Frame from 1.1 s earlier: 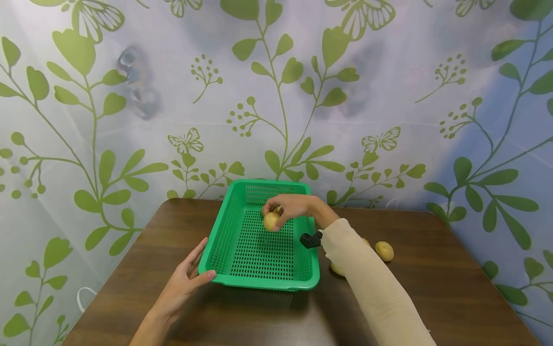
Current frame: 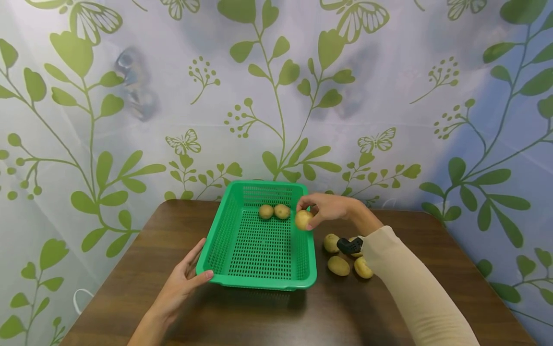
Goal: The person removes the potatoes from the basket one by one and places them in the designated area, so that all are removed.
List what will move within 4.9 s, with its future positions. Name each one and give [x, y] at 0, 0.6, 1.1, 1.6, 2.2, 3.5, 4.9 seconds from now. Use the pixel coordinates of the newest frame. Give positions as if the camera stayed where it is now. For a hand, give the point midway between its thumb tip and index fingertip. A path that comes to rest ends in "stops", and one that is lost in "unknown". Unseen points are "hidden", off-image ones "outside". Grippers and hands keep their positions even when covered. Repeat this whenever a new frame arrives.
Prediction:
yellow potato: [303, 220] [324, 222] [344, 227] [363, 241] [381, 261] [388, 266] [391, 265]
right hand: [305, 222] [325, 225] [344, 229] [365, 242] [385, 260] [393, 265] [369, 231]

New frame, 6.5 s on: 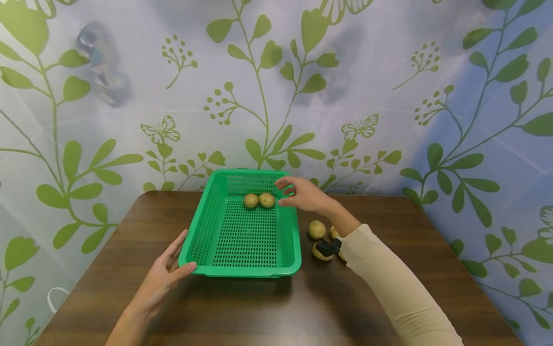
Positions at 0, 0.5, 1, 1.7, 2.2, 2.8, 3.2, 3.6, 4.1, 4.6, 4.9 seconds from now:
brownish potato: [251, 201] [251, 201] [251, 201] [250, 199] [251, 204] [251, 206] [249, 198] [249, 196] [252, 198] [259, 200] [265, 202]
right hand: [279, 194] [259, 192] [248, 193] [251, 199] [253, 204] [252, 208] [250, 201] [250, 199] [252, 200] [260, 203] [266, 205]

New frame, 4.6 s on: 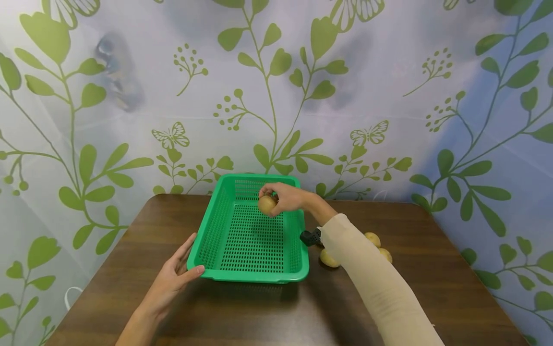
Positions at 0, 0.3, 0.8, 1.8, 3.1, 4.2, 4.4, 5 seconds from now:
brownish potato: [267, 205] [273, 207] [283, 212] [309, 228] [332, 265] [333, 283] stops
right hand: [268, 208] [274, 210] [285, 214] [309, 231] [333, 270] [334, 284] [336, 282] [339, 278]

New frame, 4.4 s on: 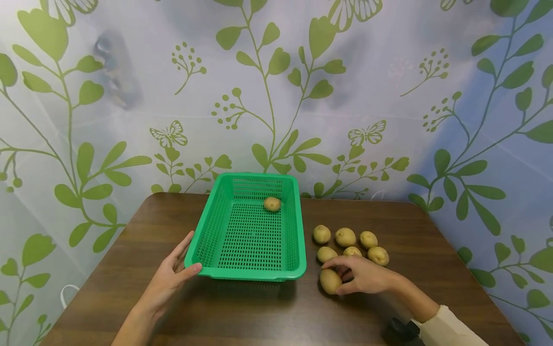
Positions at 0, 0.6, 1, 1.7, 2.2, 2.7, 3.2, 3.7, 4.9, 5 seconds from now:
right hand: [333, 281] [336, 276] [335, 272] [325, 253] [314, 234] [305, 224] [295, 218] [281, 204] [265, 203] [267, 205]

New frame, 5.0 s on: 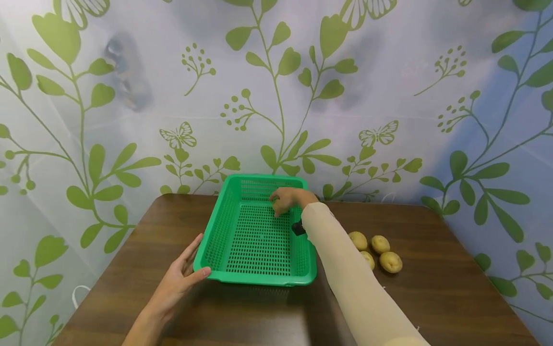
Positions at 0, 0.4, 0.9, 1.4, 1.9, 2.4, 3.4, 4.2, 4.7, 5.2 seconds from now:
yellow potato: [280, 207] [277, 212] [273, 211] [270, 212] [276, 211] [281, 212] [296, 220] [319, 232] [342, 249] [358, 265]
right hand: [275, 206] [277, 217] [273, 215] [270, 219] [275, 218] [280, 219] [295, 227] [317, 240] [338, 255] [356, 270]

